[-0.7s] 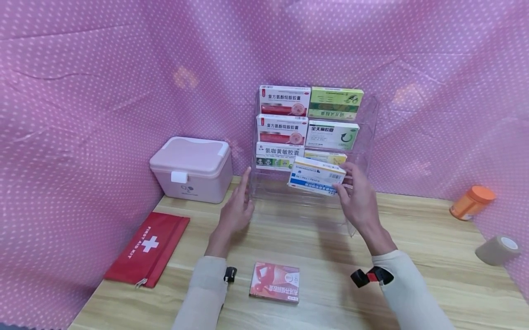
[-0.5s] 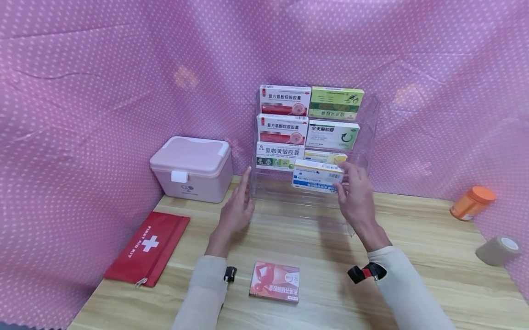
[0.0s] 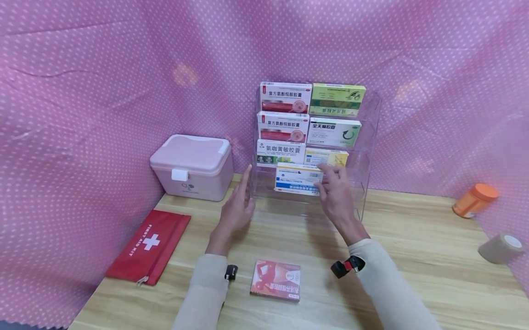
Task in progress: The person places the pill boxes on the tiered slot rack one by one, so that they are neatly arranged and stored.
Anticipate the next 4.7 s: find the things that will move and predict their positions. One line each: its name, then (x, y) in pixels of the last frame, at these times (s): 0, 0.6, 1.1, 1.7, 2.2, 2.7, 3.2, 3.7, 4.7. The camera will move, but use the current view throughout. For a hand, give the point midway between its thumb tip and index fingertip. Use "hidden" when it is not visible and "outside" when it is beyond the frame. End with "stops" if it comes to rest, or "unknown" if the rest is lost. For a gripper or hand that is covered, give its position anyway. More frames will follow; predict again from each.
white and blue pill box: (299, 180) (288, 179) (277, 178) stops
right hand: (313, 174) (302, 173) (293, 171) (293, 172) (295, 179) (299, 199) (301, 244) (300, 258) (285, 282)

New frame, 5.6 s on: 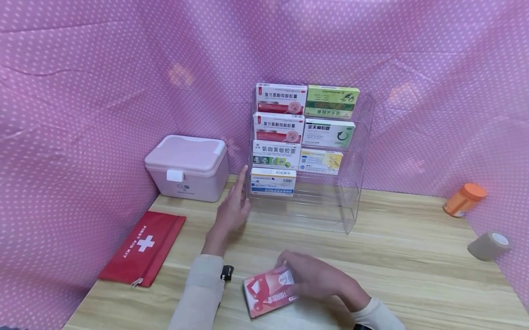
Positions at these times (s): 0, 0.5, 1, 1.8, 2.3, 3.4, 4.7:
red pill box: (270, 291) (276, 275) (296, 239) (331, 180) (324, 177) (316, 186) (317, 186)
right hand: (278, 282) (284, 261) (306, 229) (342, 179) (335, 174) (327, 180) (332, 185)

